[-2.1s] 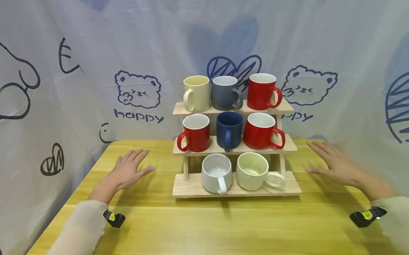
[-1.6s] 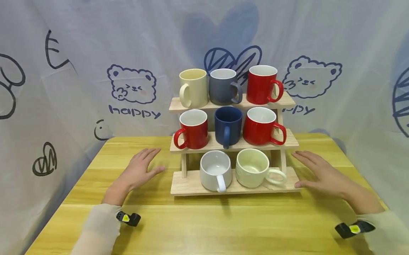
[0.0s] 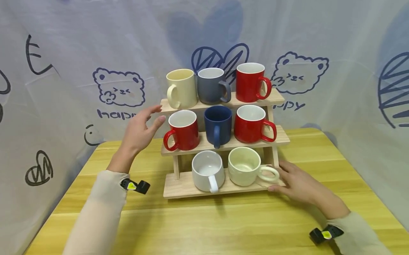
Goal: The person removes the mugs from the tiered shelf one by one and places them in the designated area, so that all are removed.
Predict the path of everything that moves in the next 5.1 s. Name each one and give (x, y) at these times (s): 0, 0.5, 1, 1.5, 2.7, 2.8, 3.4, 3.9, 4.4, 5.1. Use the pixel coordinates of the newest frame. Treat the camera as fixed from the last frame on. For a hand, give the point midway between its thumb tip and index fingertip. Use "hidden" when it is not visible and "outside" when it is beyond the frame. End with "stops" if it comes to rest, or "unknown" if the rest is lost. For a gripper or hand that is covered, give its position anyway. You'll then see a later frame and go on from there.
tall pale yellow mug: (182, 89) (182, 89) (182, 89) (181, 89) (162, 86) (156, 86) (134, 99) (134, 120) (146, 142) (158, 152)
left hand: (165, 112) (169, 99) (173, 100) (170, 94) (150, 92) (144, 93) (122, 107) (123, 128) (135, 145) (149, 155)

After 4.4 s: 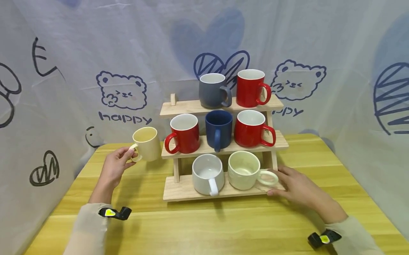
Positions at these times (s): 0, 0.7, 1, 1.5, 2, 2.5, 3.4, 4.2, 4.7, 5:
tall pale yellow mug: (147, 144) (158, 154) stops
left hand: (136, 147) (149, 157) (150, 158) (149, 157) (148, 155) (148, 148) (160, 125) (199, 106) (220, 99) (228, 95)

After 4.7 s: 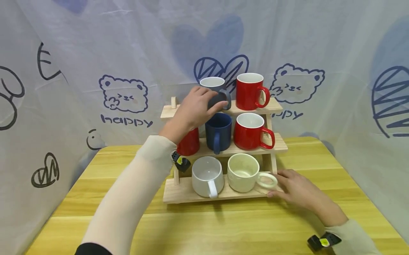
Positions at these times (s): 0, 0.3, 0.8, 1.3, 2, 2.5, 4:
gray mug with white interior: (213, 91) (213, 91) (213, 92) (211, 94) (206, 95) (202, 96) (145, 102)
left hand: (219, 101) (228, 98) (225, 100) (210, 100) (194, 101) (188, 100) (129, 107)

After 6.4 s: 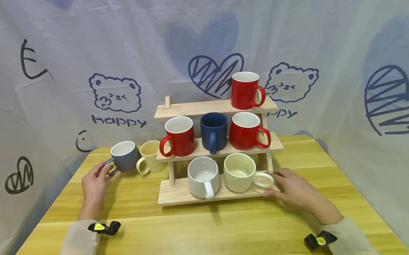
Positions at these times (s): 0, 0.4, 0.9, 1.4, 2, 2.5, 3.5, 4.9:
left hand: (112, 160) (112, 162) (114, 164) (119, 162) (121, 162) (118, 159) (140, 135) (225, 104)

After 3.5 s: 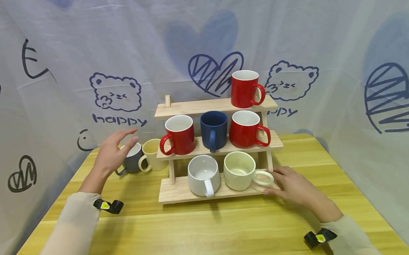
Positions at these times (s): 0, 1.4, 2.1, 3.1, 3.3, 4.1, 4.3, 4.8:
red mug with white interior: (244, 89) (244, 89) (244, 89) (245, 87) (243, 88) (237, 89) (236, 89) (233, 89)
left hand: (140, 134) (225, 103) (253, 98) (262, 93) (256, 94) (234, 92) (229, 93) (222, 93)

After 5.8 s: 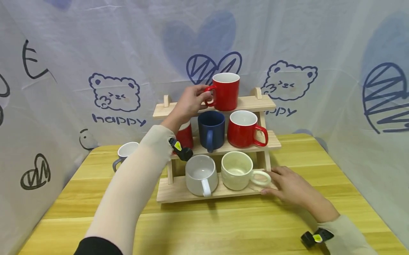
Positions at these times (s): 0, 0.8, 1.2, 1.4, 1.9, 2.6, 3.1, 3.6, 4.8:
red mug with white interior: (226, 91) (190, 86) (167, 93) (157, 97) (135, 104) (108, 119) (95, 133) (93, 144) (105, 160)
left hand: (210, 93) (174, 90) (152, 97) (143, 102) (121, 111) (96, 126) (85, 140) (83, 151) (95, 163)

